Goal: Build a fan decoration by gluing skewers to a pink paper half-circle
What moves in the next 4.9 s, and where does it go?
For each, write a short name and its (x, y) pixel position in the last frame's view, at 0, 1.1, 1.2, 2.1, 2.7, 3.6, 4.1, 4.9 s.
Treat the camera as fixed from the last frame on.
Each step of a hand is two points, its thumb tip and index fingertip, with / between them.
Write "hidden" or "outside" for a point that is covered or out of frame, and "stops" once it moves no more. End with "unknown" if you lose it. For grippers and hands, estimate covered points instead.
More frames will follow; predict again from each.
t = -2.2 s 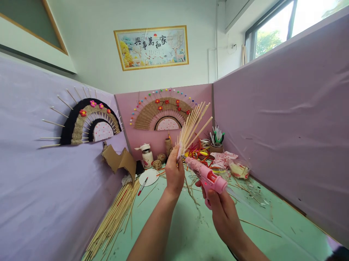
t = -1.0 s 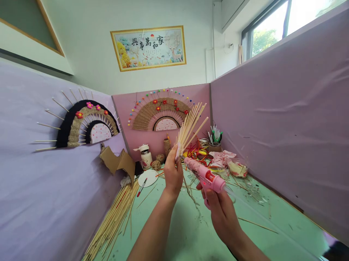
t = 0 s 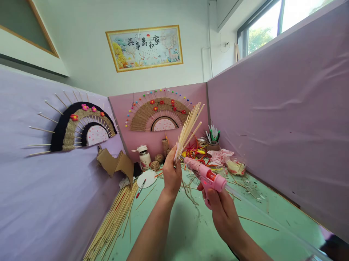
pink half-circle fan with skewers: (182, 144) (183, 144) (184, 144) (185, 145) (186, 146) (171, 142) (173, 143) (178, 145)
pink hot glue gun: (207, 176) (210, 175) (211, 174) (213, 172) (215, 169) (259, 200) stops
jute twine strand: (190, 194) (190, 194) (190, 194) (190, 194) (190, 194) (190, 194) (185, 165) (192, 172)
left hand: (179, 157)/(177, 146) (181, 158)/(179, 147) (181, 158)/(179, 147) (182, 159)/(180, 148) (183, 159)/(181, 148) (170, 156)/(167, 144) (170, 156)/(169, 144) (177, 156)/(176, 146)
right hand: (208, 186)/(198, 188) (210, 185)/(201, 189) (210, 184)/(201, 189) (214, 182)/(204, 186) (215, 179)/(206, 184) (218, 184)/(215, 174) (182, 163)/(182, 165) (184, 147)/(184, 149)

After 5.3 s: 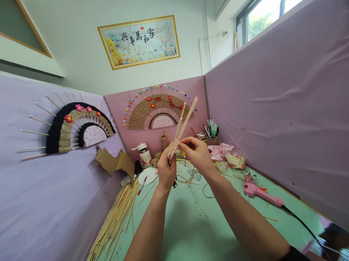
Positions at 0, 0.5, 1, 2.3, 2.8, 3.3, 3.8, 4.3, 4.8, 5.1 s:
pink half-circle fan with skewers: (176, 143) (171, 139) (169, 141) (151, 173) (156, 175) stops
jute twine strand: (190, 168) (189, 172) (194, 179) (199, 184) (201, 182) (202, 182) (190, 185) (192, 187) (193, 189) (199, 189)
right hand: (178, 143)/(179, 144) (175, 139)/(176, 141) (178, 139)/(174, 141) (156, 200)/(137, 191) (161, 202)/(143, 194) (167, 206)/(151, 195) (188, 192)/(187, 182) (188, 193)/(187, 185) (190, 189)/(193, 191) (197, 191)/(198, 193)

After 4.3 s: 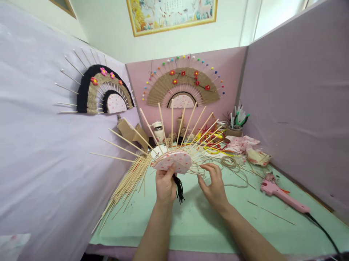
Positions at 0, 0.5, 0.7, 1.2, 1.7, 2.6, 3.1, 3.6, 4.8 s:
pink half-circle fan with skewers: (171, 152) (172, 153) (170, 152) (170, 150) (172, 147) (162, 146) (153, 146) (151, 142) (146, 141)
pink hot glue gun: (278, 193) (278, 193) (278, 193) (278, 193) (274, 188) (262, 175) (251, 176) (247, 177) (220, 149)
jute twine strand: (203, 170) (203, 172) (211, 173) (228, 164) stops
left hand: (176, 162)/(171, 159) (178, 164)/(171, 160) (177, 163)/(170, 159) (178, 161)/(170, 158) (178, 161)/(171, 158) (168, 161)/(161, 158) (160, 159)/(153, 157) (156, 156)/(149, 154) (154, 159)/(142, 152)
right hand: (200, 174)/(200, 166) (204, 171)/(206, 174) (211, 174)/(211, 177) (276, 177)/(275, 173) (276, 193)/(281, 192) (260, 179)/(259, 186) (252, 182)/(254, 191) (251, 182)/(252, 193) (205, 153)/(210, 152)

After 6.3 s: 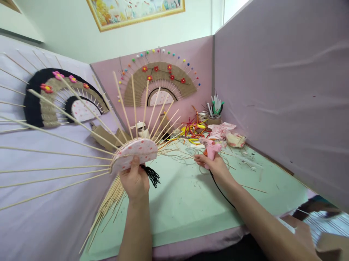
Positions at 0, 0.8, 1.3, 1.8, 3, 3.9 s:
pink half-circle fan with skewers: (131, 141) (143, 150) (152, 163) (153, 165) (153, 165) (153, 162)
pink hot glue gun: (211, 149) (202, 169) (178, 189) (182, 186) (186, 180) (189, 173)
jute twine strand: (188, 155) (207, 154) stops
left hand: (137, 155)/(130, 152) (151, 157)/(146, 153) (160, 161)/(160, 155) stops
right hand: (197, 154)/(202, 154) (196, 173)/(193, 172) (183, 188)/(174, 173) (184, 189)/(181, 188) (187, 184)/(186, 182) (188, 177)/(189, 177)

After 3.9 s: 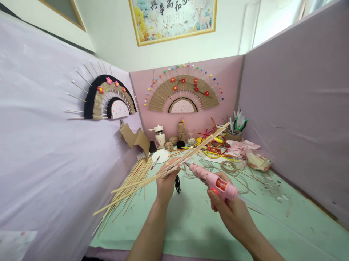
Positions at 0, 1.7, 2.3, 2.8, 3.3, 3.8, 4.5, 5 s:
pink half-circle fan with skewers: (171, 165) (171, 162) (168, 156) (167, 159) (166, 159) (164, 161) (164, 158) (163, 157)
pink hot glue gun: (214, 182) hidden (281, 195) (282, 201) stops
jute twine strand: (229, 167) (229, 167) (229, 167) (229, 167) (181, 161) (174, 159) (176, 154) (177, 152)
left hand: (180, 166)/(179, 159) (177, 165)/(175, 159) (175, 162)/(170, 158) (173, 163)/(171, 157) (172, 161)/(170, 157) (172, 161)/(170, 156) (171, 161)/(169, 156) (170, 161)/(167, 156)

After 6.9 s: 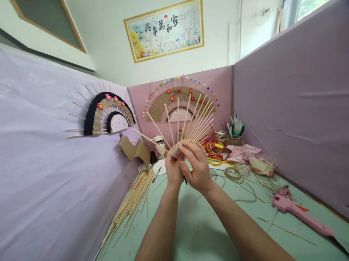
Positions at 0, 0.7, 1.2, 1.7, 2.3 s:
right hand: (182, 161)/(179, 147) (181, 163)/(177, 151) (184, 163)/(180, 149) (188, 154)/(189, 140) (188, 154)/(190, 138)

